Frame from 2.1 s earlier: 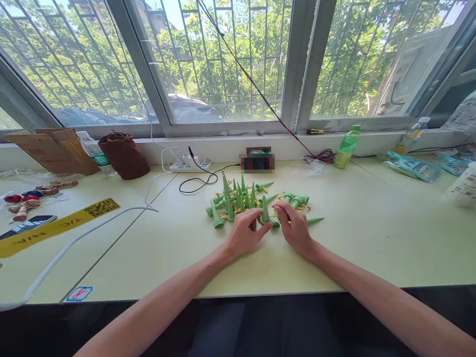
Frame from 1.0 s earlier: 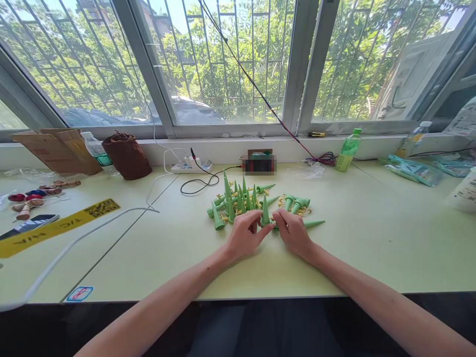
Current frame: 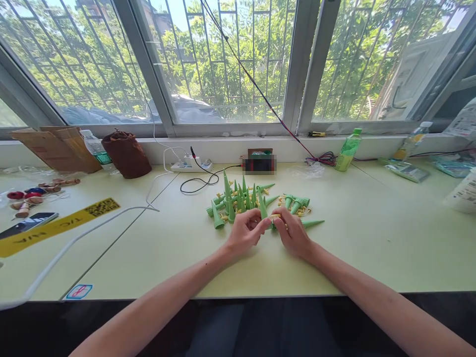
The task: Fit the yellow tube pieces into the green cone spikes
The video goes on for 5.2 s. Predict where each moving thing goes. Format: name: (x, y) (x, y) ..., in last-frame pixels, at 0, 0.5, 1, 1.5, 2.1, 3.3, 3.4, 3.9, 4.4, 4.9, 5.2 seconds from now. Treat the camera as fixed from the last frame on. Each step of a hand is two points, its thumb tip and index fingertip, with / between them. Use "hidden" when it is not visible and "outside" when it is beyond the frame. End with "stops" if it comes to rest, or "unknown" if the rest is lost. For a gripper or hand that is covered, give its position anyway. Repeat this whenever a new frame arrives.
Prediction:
green cone spike: (263, 210) (267, 212) (270, 215) (270, 216) (273, 214) (269, 219) (269, 219) (271, 227) (269, 216) stops
left hand: (271, 220)/(259, 228) (276, 228)/(259, 231) (276, 228)/(268, 228) (276, 228)/(269, 226) (270, 219)/(267, 212) (265, 211)/(264, 235) (265, 212)/(264, 234) (274, 224)/(264, 227) (272, 222)/(270, 212) (261, 209)/(265, 230) (264, 207)/(270, 237)
right hand: (275, 219)/(273, 221) (277, 214)/(283, 229) (278, 212)/(286, 230) (277, 213)/(284, 230) (284, 209)/(286, 224) (276, 213)/(281, 227) (276, 213)/(281, 227) (277, 212)/(283, 227) stops

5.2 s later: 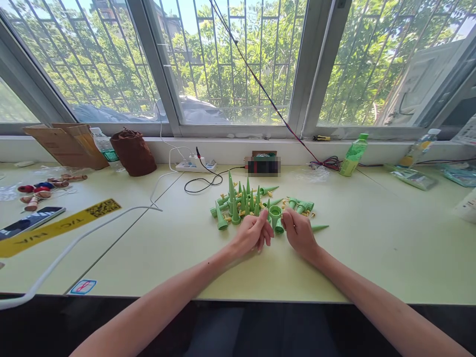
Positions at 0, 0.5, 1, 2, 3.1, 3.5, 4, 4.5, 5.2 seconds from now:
left hand: (268, 209)/(273, 239) (266, 209)/(279, 240) (274, 220)/(276, 231) (279, 231)/(281, 216) (268, 212)/(260, 232) (281, 228)/(269, 237) (279, 237)/(267, 240) (281, 227)/(272, 234) (279, 226)/(276, 222)

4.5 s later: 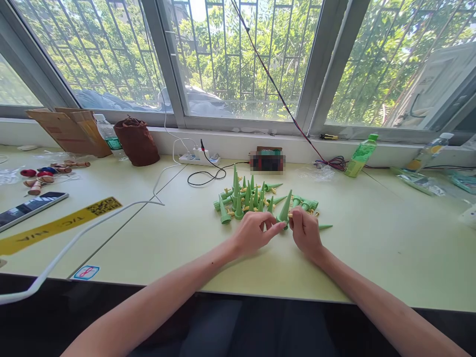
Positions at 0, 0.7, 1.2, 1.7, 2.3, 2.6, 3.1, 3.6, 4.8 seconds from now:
green cone spike: (285, 210) (285, 217) (283, 223) (283, 220) (283, 217) (282, 216) (278, 220) (280, 219) (285, 219)
left hand: (285, 224)/(275, 230) (283, 223)/(280, 219) (279, 222)/(280, 211) (287, 232)/(284, 202) (282, 233)/(285, 201) (282, 223)/(279, 205) (283, 221)/(280, 214) (284, 227)/(283, 212) (283, 217)/(282, 227)

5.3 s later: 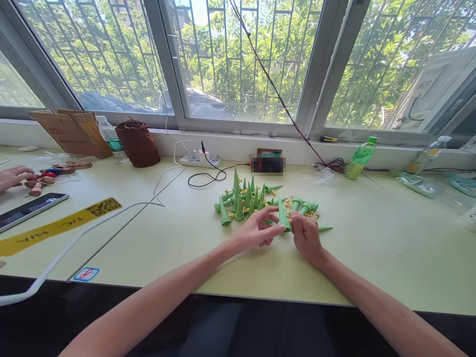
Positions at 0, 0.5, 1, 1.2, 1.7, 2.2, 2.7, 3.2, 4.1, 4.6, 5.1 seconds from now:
left hand: (284, 227)/(283, 212) (283, 235)/(284, 209) (283, 229)/(281, 214) (285, 228)/(280, 221) (286, 228)/(280, 225) (278, 222)/(279, 213) (284, 224)/(281, 206) (289, 240)/(282, 207) (276, 217)/(274, 209) (274, 210)/(278, 245) (275, 210)/(286, 243)

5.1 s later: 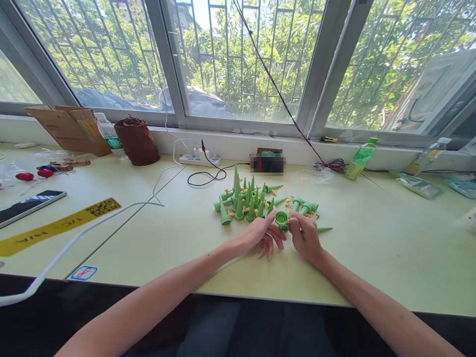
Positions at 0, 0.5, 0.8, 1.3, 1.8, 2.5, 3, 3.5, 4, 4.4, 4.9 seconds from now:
green cone spike: (281, 219) (284, 222) (283, 225) (280, 217) (281, 221) (282, 218) (281, 220) (279, 231) (277, 223) (274, 218) (281, 217)
left hand: (276, 210)/(286, 243) (280, 216)/(282, 236) (283, 221)/(285, 227) (285, 229)/(283, 220) (281, 231)/(286, 216) (283, 229)/(281, 213) (278, 225)/(279, 212) (271, 224)/(280, 215) (273, 219)/(273, 208) (278, 230)/(276, 203) (282, 233)/(277, 201)
right hand: (292, 218)/(292, 233) (292, 217)/(291, 238) (291, 217)/(296, 236) (289, 216)/(296, 235) (289, 214)/(293, 233) (291, 214)/(292, 228) (289, 215)/(292, 232) (287, 216)/(292, 236) (288, 217)/(288, 232) (286, 216)/(286, 229) (292, 207)/(292, 223)

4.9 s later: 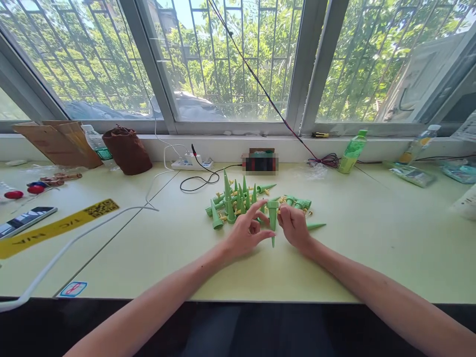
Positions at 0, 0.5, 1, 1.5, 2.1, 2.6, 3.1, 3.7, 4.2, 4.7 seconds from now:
left hand: (275, 234)/(269, 201) (270, 223)/(268, 201) (263, 210)/(277, 234) (262, 210)/(273, 238) (272, 227)/(274, 229) (274, 235)/(274, 220) (271, 232)/(275, 219) (273, 223)/(269, 217) (272, 221)/(269, 226) (276, 230)/(269, 218)
right hand: (283, 207)/(285, 223) (285, 201)/(288, 226) (282, 211)/(283, 229) (277, 214)/(280, 234) (280, 213)/(285, 233) (278, 212)/(285, 232) (277, 211)/(285, 229) (284, 206)/(286, 224) stops

